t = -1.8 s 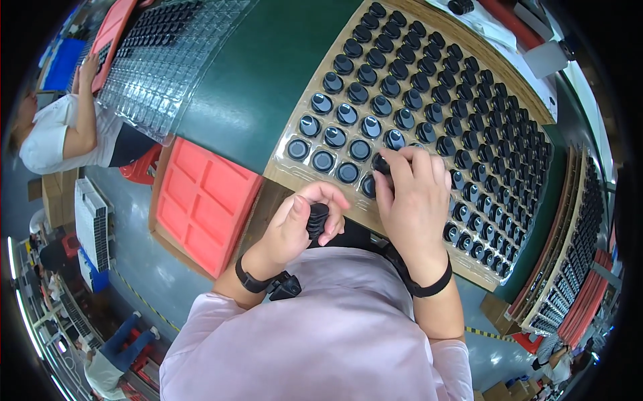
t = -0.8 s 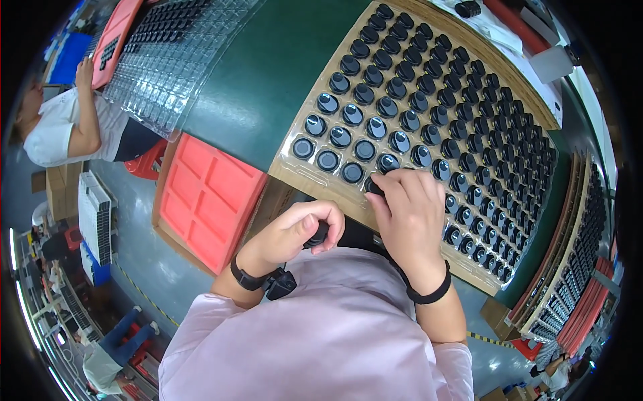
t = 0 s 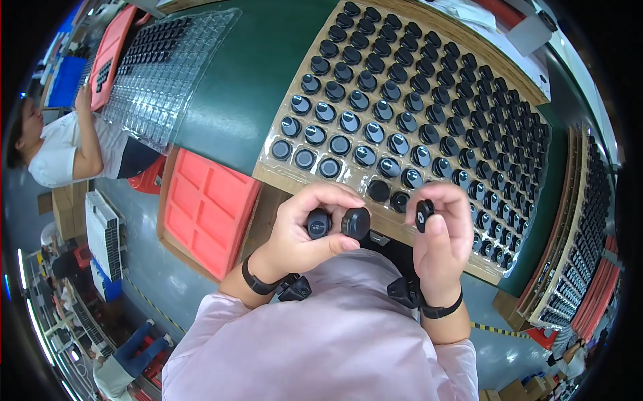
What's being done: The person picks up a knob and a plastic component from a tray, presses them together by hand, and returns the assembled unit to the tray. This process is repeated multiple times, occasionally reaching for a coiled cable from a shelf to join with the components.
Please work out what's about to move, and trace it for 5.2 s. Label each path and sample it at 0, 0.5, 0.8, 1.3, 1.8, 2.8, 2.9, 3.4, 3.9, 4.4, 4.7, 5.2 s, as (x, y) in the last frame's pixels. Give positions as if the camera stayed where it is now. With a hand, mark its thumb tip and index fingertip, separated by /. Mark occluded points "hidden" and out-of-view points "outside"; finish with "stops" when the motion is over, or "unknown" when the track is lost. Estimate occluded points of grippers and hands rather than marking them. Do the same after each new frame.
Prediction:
black round knob base: (340, 145) (340, 145) (340, 145) (340, 145) (340, 145) (340, 145) (340, 145) (340, 147) (322, 211) (363, 227) (378, 235) (373, 237)
black round knob base: (356, 223) (370, 234) (367, 236) (359, 235) (354, 228) (354, 178) stops
glossy black knob cap: (424, 215) (404, 229) (381, 234) (373, 235) (365, 228) hidden hidden hidden hidden (354, 177) stops
glossy black knob cap: hidden hidden hidden hidden hidden hidden (302, 225) (345, 149) (327, 212) (423, 224) (392, 236) (386, 235)
stack of black knob caps: (318, 224) (328, 240) (327, 240) (318, 237) (318, 225) (301, 221) (297, 230) (291, 222) (298, 211) (324, 231) (337, 242) (332, 244)
left hand: (355, 249)/(351, 203) (371, 255)/(374, 215) (368, 255)/(370, 214) (360, 256)/(361, 214) (348, 254)/(355, 201) (278, 185)/(334, 166) (283, 190)/(336, 169) (275, 198)/(330, 195) (317, 214)/(332, 197) (364, 255)/(368, 206) (380, 255)/(384, 210) (374, 256)/(378, 212)
right hand: (433, 217)/(417, 189) (400, 228)/(395, 208) (402, 228)/(388, 210) (381, 239)/(382, 203) (358, 239)/(372, 209) (322, 221)/(316, 201) (315, 235)/(304, 215) (342, 159)/(345, 143) (336, 224)/(332, 202) (428, 222)/(420, 198) (394, 240)/(388, 209) (391, 231)/(382, 210)

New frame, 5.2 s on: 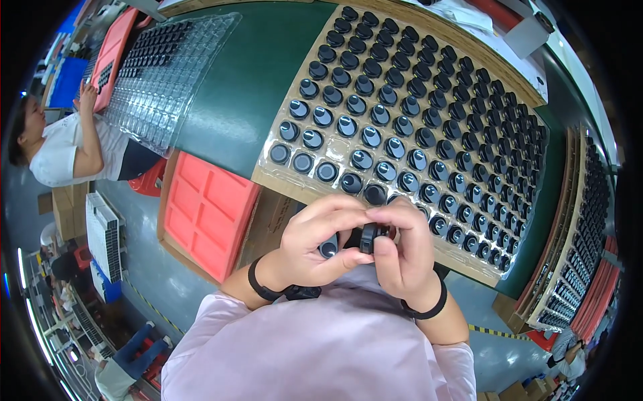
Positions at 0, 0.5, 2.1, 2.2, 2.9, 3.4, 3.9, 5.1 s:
black round knob base: (327, 172) (327, 172) (327, 172) (327, 172) (327, 172) (327, 172) (317, 203) (359, 228)
black round knob base: (368, 239) (358, 236) hidden hidden (336, 149) stops
glossy black knob cap: (381, 237) (373, 237) hidden hidden (336, 147) stops
glossy black knob cap: hidden hidden hidden hidden hidden (346, 171) (331, 202) (371, 228)
stack of black knob caps: (329, 246) (320, 242) (285, 214) (285, 215) (289, 216) (292, 217) (282, 217) (315, 234)
left hand: (370, 258)/(373, 214) (361, 256)/(365, 212) (252, 181)/(314, 169) (252, 181)/(314, 168) (289, 187)/(339, 179) (315, 218)/(320, 200) (321, 223)/(317, 184) (361, 248)/(358, 201)
right hand: (386, 233)/(377, 213) (377, 235)/(373, 205) (325, 174)/(325, 160) (322, 181)/(320, 167) (315, 226)/(308, 205) (346, 175)/(344, 159) (328, 212)/(331, 188) (366, 223)/(370, 195)

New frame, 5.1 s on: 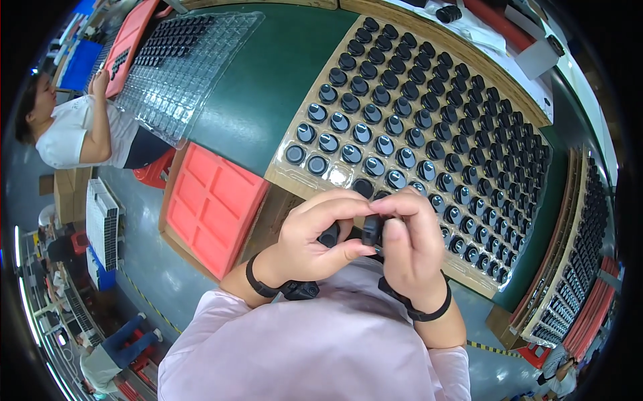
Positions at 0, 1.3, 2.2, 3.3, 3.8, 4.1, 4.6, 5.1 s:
black round knob base: (318, 165) (318, 165) (318, 165) (320, 209) (337, 213) (343, 221) (339, 221) (330, 211)
black round knob base: (371, 231) (341, 221) (339, 176) stops
glossy black knob cap: (382, 232) (352, 223) hidden (339, 175) stops
glossy black knob cap: hidden hidden hidden (318, 209) (391, 203) (367, 220) (363, 221) (342, 209)
stack of black knob caps: (329, 235) (307, 223) (287, 216) (287, 215) (301, 220) (305, 227) (302, 226) (295, 219)
left hand: (371, 251)/(372, 205) (338, 240)/(345, 201) (260, 186)/(313, 168) (311, 217)/(325, 191) (335, 235)/(339, 193) (345, 239)/(344, 199) (343, 239)/(343, 199) (330, 230)/(330, 187)
right hand: (378, 226)/(384, 200) (345, 232)/(356, 206) (314, 215)/(308, 194) (328, 219)/(321, 199) (389, 203)/(387, 181) (360, 218)/(356, 191) (370, 205)/(357, 187) (340, 221)/(352, 188)

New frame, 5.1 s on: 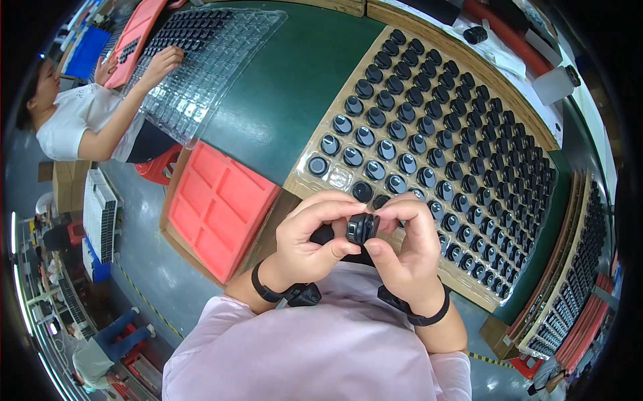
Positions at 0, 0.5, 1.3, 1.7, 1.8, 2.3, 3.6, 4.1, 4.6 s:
black round knob base: (318, 166) (318, 166) (318, 166) (316, 167) (317, 165) (321, 222) (365, 237) (350, 225) (320, 190)
black round knob base: (358, 229) (341, 192) (337, 179) (337, 179) (337, 179) (337, 179) (337, 179) (337, 179) hidden
glossy black knob cap: (371, 229) (351, 190) (338, 177) (338, 177) (338, 177) (338, 177) (338, 177) (338, 177) hidden
glossy black knob cap: hidden hidden hidden (321, 171) (322, 178) (329, 225) (374, 235) (361, 223) (328, 187)
stack of black knob caps: (321, 235) (291, 224) (283, 227) (280, 229) (281, 228) hidden hidden hidden hidden
left hand: (356, 248)/(357, 205) (281, 205)/(315, 188) (251, 198)/(312, 177) (252, 193)/(300, 192) (259, 194)/(298, 198) (314, 228)/(330, 205) (364, 260)/(366, 216) (347, 250)/(350, 204) (275, 205)/(302, 190)
right hand: (369, 241)/(381, 208) (349, 206)/(353, 186) (298, 241)/(290, 228) (317, 181)/(315, 166) (324, 175)/(322, 159) (334, 232)/(333, 211) (387, 237)/(382, 212) (358, 238)/(368, 209) (334, 200)/(334, 182)

